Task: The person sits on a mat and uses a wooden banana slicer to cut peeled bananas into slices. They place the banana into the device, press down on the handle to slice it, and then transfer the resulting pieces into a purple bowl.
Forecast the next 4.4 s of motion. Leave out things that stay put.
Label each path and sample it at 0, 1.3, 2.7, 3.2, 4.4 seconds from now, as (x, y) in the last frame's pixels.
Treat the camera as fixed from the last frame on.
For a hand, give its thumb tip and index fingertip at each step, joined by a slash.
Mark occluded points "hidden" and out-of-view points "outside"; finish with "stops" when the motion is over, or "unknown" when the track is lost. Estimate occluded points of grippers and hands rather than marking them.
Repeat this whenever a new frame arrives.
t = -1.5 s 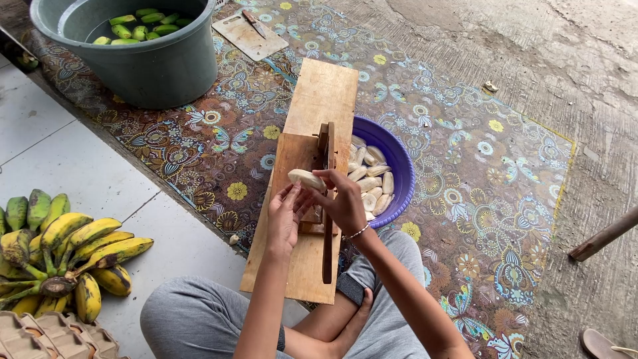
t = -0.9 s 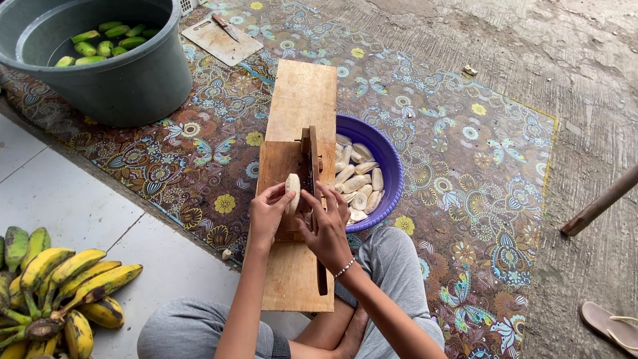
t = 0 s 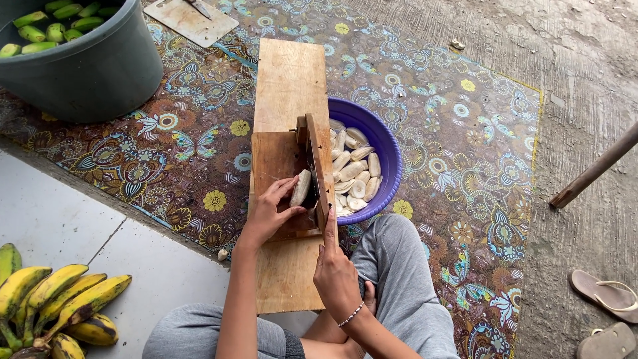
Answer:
wooden slicer blade handle: (321, 184) (322, 174) (321, 171) (321, 174) (323, 169)
right hand: (323, 252)/(333, 214) (329, 230)/(336, 185) (327, 235)/(333, 192) (328, 243)/(335, 200) (329, 230)/(336, 188)

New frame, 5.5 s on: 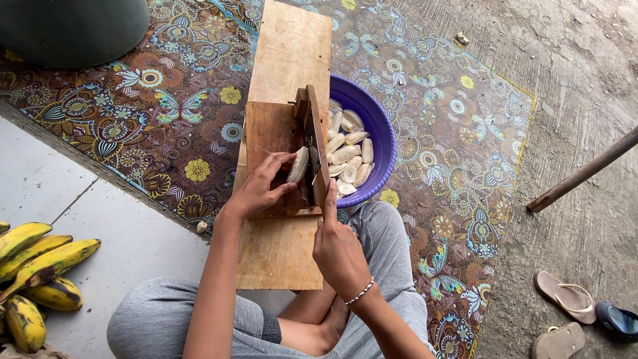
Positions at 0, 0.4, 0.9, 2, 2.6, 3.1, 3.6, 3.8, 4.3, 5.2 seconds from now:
right hand: (320, 226)/(335, 183) (328, 212)/(336, 165) (326, 217)/(335, 170) (316, 234)/(331, 195) (331, 209)/(339, 163) (323, 222)/(331, 176) (317, 233)/(330, 195) (318, 235)/(330, 194) (330, 207)/(337, 161) (321, 226)/(331, 182)

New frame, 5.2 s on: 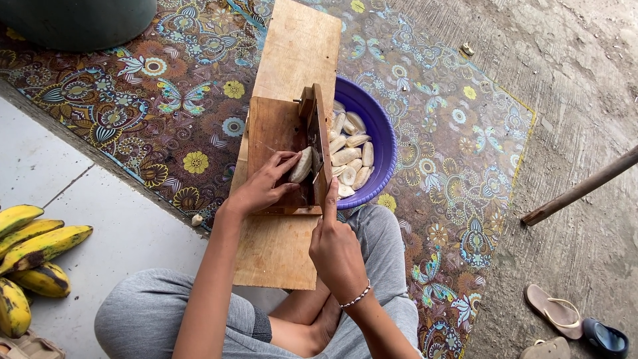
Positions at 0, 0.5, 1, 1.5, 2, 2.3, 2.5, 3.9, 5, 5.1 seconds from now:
right hand: (320, 225)/(332, 182) (315, 229)/(329, 190) (317, 230)/(332, 190) (331, 210)/(342, 160) (324, 219)/(336, 174) (322, 224)/(335, 178) (321, 226)/(334, 180) (326, 215)/(338, 170) (319, 231)/(334, 186) (318, 232)/(333, 188)

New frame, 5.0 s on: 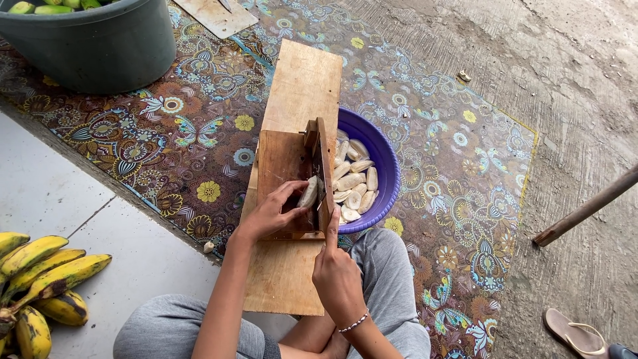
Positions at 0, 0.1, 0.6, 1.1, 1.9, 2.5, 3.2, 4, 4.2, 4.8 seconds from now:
right hand: (325, 255)/(339, 211) (325, 256)/(338, 213) (323, 252)/(338, 212) (335, 234)/(346, 190) (329, 237)/(340, 200) (323, 248)/(338, 208) (323, 252)/(337, 211) (327, 245)/(341, 204) (333, 233)/(344, 187) (329, 243)/(341, 201)

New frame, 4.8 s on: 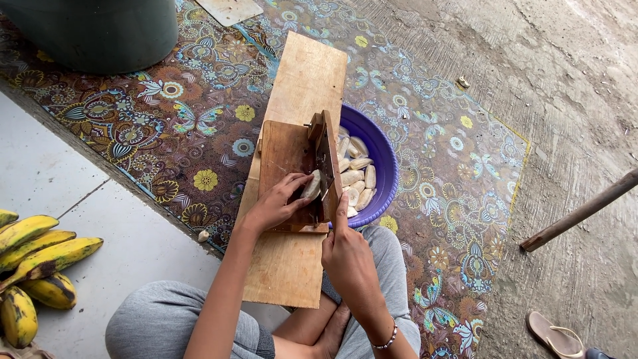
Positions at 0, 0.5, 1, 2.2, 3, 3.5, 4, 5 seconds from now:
right hand: (332, 236)/(346, 195) (327, 243)/(342, 201) (319, 250)/(337, 212) (329, 242)/(343, 199) (331, 236)/(346, 193) (336, 231)/(348, 187) (330, 241)/(345, 196) (320, 251)/(336, 212)

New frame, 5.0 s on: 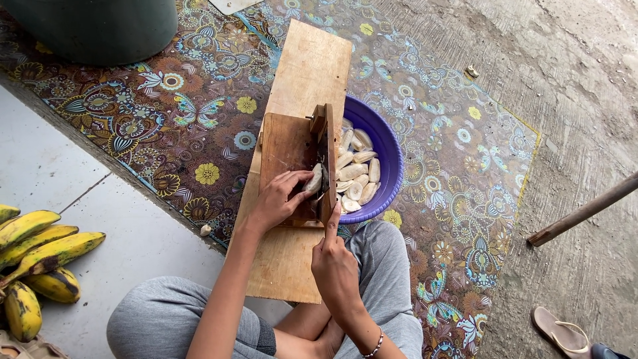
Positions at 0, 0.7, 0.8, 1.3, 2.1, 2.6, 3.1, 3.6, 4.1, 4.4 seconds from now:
right hand: (322, 247)/(338, 207) (337, 228)/(351, 185) (337, 229)/(351, 184) (330, 238)/(346, 195) (326, 242)/(342, 200) (342, 224)/(353, 179) (332, 236)/(347, 193) (327, 243)/(342, 199) (323, 246)/(338, 208) (333, 231)/(347, 187)

